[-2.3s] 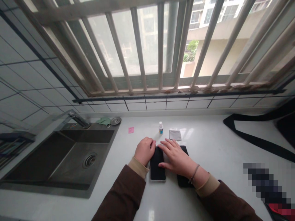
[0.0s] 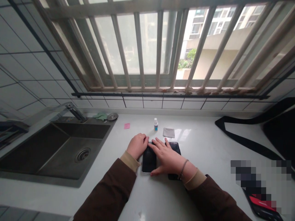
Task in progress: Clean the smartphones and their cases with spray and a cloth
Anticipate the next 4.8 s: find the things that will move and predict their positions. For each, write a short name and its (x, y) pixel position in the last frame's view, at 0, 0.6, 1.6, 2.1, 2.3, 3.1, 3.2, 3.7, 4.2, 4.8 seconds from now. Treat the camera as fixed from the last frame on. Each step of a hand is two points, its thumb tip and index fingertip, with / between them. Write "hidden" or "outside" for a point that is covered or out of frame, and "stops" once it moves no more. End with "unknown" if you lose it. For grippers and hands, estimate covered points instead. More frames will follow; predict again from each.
smartphone with light edges and purple lock screen: (149, 159) (149, 159) (150, 159) (151, 155) (148, 151) (152, 157) (153, 158) (152, 159) (152, 159) (155, 159)
clear phone case: (149, 160) (149, 160) (150, 159) (151, 156) (148, 152) (152, 158) (153, 158) (152, 159) (152, 159) (155, 160)
left hand: (148, 137)/(147, 142) (148, 138)/(148, 143) (147, 138)/(148, 143) (149, 135)/(150, 145) (147, 132)/(150, 140) (151, 136)/(152, 145) (151, 136)/(152, 146) stops
right hand: (151, 178)/(149, 144) (151, 178)/(149, 145) (151, 180)/(148, 147) (153, 175)/(151, 151) (150, 162)/(152, 142) (157, 137)/(159, 148) (158, 137)/(158, 148) stops

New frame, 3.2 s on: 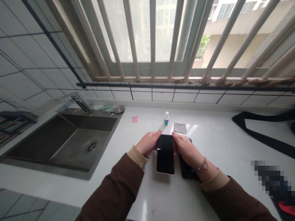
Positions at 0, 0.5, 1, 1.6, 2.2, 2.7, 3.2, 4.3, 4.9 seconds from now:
smartphone with light edges and purple lock screen: (165, 154) (165, 155) (164, 155) (168, 155) (168, 154) (158, 133) (158, 135) stops
clear phone case: (165, 155) (165, 155) (164, 156) (168, 156) (168, 155) (158, 133) (158, 136) (159, 137) (160, 137)
left hand: (164, 130)/(164, 141) (165, 131)/(163, 142) (164, 131)/(164, 143) (166, 132)/(163, 143) (164, 130)/(163, 141) (142, 121)/(148, 132) (140, 124)/(149, 128) (144, 123)/(150, 129) (145, 123)/(152, 128)
right hand: (171, 132)/(172, 144) (171, 132)/(171, 144) (171, 132)/(171, 144) (173, 131)/(173, 143) (175, 130)/(174, 142) (172, 132)/(169, 143) (175, 134)/(168, 149) (176, 137)/(168, 154) (174, 139)/(166, 152)

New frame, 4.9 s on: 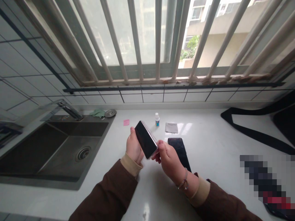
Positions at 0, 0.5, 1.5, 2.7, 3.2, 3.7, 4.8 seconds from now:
smartphone with light edges and purple lock screen: (146, 139) (145, 136) (155, 143) (160, 139) (157, 143) (156, 147) (155, 148)
clear phone case: (148, 140) (146, 138) hidden (139, 144) (138, 147) (138, 148) (136, 137)
left hand: (133, 127)/(142, 131) (132, 126)/(150, 127) (147, 129)/(157, 131) (139, 134)/(141, 135) (135, 138)/(134, 138) (134, 140)/(132, 137) (156, 167)/(157, 137)
right hand: (160, 141)/(155, 155) (158, 139)/(154, 151) (163, 136)/(160, 145) (169, 133)/(164, 139) (164, 134)/(162, 143) (163, 138)/(162, 145) (163, 144)/(161, 139)

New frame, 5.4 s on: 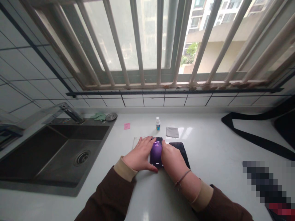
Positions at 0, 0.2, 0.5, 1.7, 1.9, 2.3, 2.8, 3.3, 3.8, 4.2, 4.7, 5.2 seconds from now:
smartphone with light edges and purple lock screen: (157, 152) (157, 153) (158, 153) (154, 140) stops
black smartphone: (182, 155) (182, 155) (182, 155) (182, 155) (177, 166) (169, 161) (164, 154) (160, 151) (160, 151) (159, 152) (159, 153) (155, 144)
dark translucent phone case: (182, 156) (182, 156) (182, 156) (182, 156) (177, 167) (168, 161) (164, 154) (160, 151) (160, 151) (159, 152) (159, 153) (155, 144)
left hand: (158, 172)/(158, 139) (158, 173)/(158, 139) (158, 171)/(157, 139) (148, 143)/(143, 138) (148, 138)/(143, 132) (163, 151)/(168, 147) (162, 147)/(170, 141) (154, 138)/(170, 147) (155, 140)/(168, 148) (156, 140)/(167, 149) (156, 141)/(167, 151) (148, 134)/(165, 141)
right hand: (165, 150)/(162, 144) (165, 149)/(162, 145) (167, 149)/(164, 142) (170, 147)/(174, 145) (169, 144)/(173, 143) (164, 145)/(164, 133) (175, 136)/(170, 127) (175, 132)/(168, 141) (175, 131)/(165, 142) (174, 130)/(165, 143) (173, 131)/(167, 142) (171, 132)/(161, 139)

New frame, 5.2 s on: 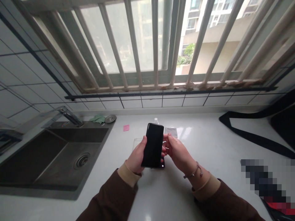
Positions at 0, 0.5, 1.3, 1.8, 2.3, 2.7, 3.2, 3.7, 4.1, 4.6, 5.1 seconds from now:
black smartphone: (153, 145) (157, 161) (157, 156) (157, 140) (158, 141) (160, 141) (163, 144) (172, 143) (174, 146) (169, 152) (163, 151)
dark translucent phone case: (153, 145) (157, 161) (157, 156) (157, 140) (158, 141) (159, 140) (152, 140) (149, 143) (161, 154) (158, 150) (163, 153)
left hand: (146, 135)/(164, 141) (158, 147)/(166, 163) (154, 142)/(165, 157) (159, 147)/(158, 139) (161, 149)/(159, 137) (161, 149)/(159, 135) (157, 144)/(155, 134) (148, 136)/(155, 137) (162, 149)/(169, 151) (161, 145)/(165, 147) (158, 142)/(165, 148)
right hand: (169, 133)/(159, 140) (167, 134)/(161, 145) (169, 131)/(163, 140) (162, 140)/(159, 131) (163, 141)/(163, 131) (165, 142)/(166, 130) (169, 139)/(169, 129) (180, 130)/(176, 130) (170, 132)/(172, 130) (166, 135)/(169, 129) (167, 135)/(167, 141)

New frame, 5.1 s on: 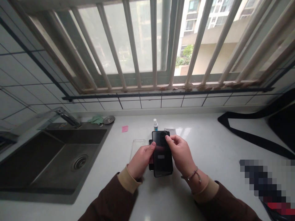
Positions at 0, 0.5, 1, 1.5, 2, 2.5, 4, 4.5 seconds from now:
black smartphone: (162, 153) (155, 148) (149, 142) (150, 142) (150, 143) (157, 147) (190, 153) (190, 156)
dark translucent phone case: (162, 154) (171, 150) (176, 155) (175, 159) stops
left hand: (156, 143)/(165, 149) (154, 141)/(155, 141) (147, 137)/(147, 137) (147, 137)/(148, 137) (147, 137)/(148, 137) (157, 147)/(158, 141) (152, 145)/(156, 143) (151, 145)/(155, 142)
right hand: (166, 136)/(166, 142) (173, 131)/(173, 137) (177, 139)/(179, 145) (176, 144)/(180, 147) (176, 143)/(179, 145) (165, 138)/(168, 127) (183, 141)/(191, 137) (182, 142)/(190, 141)

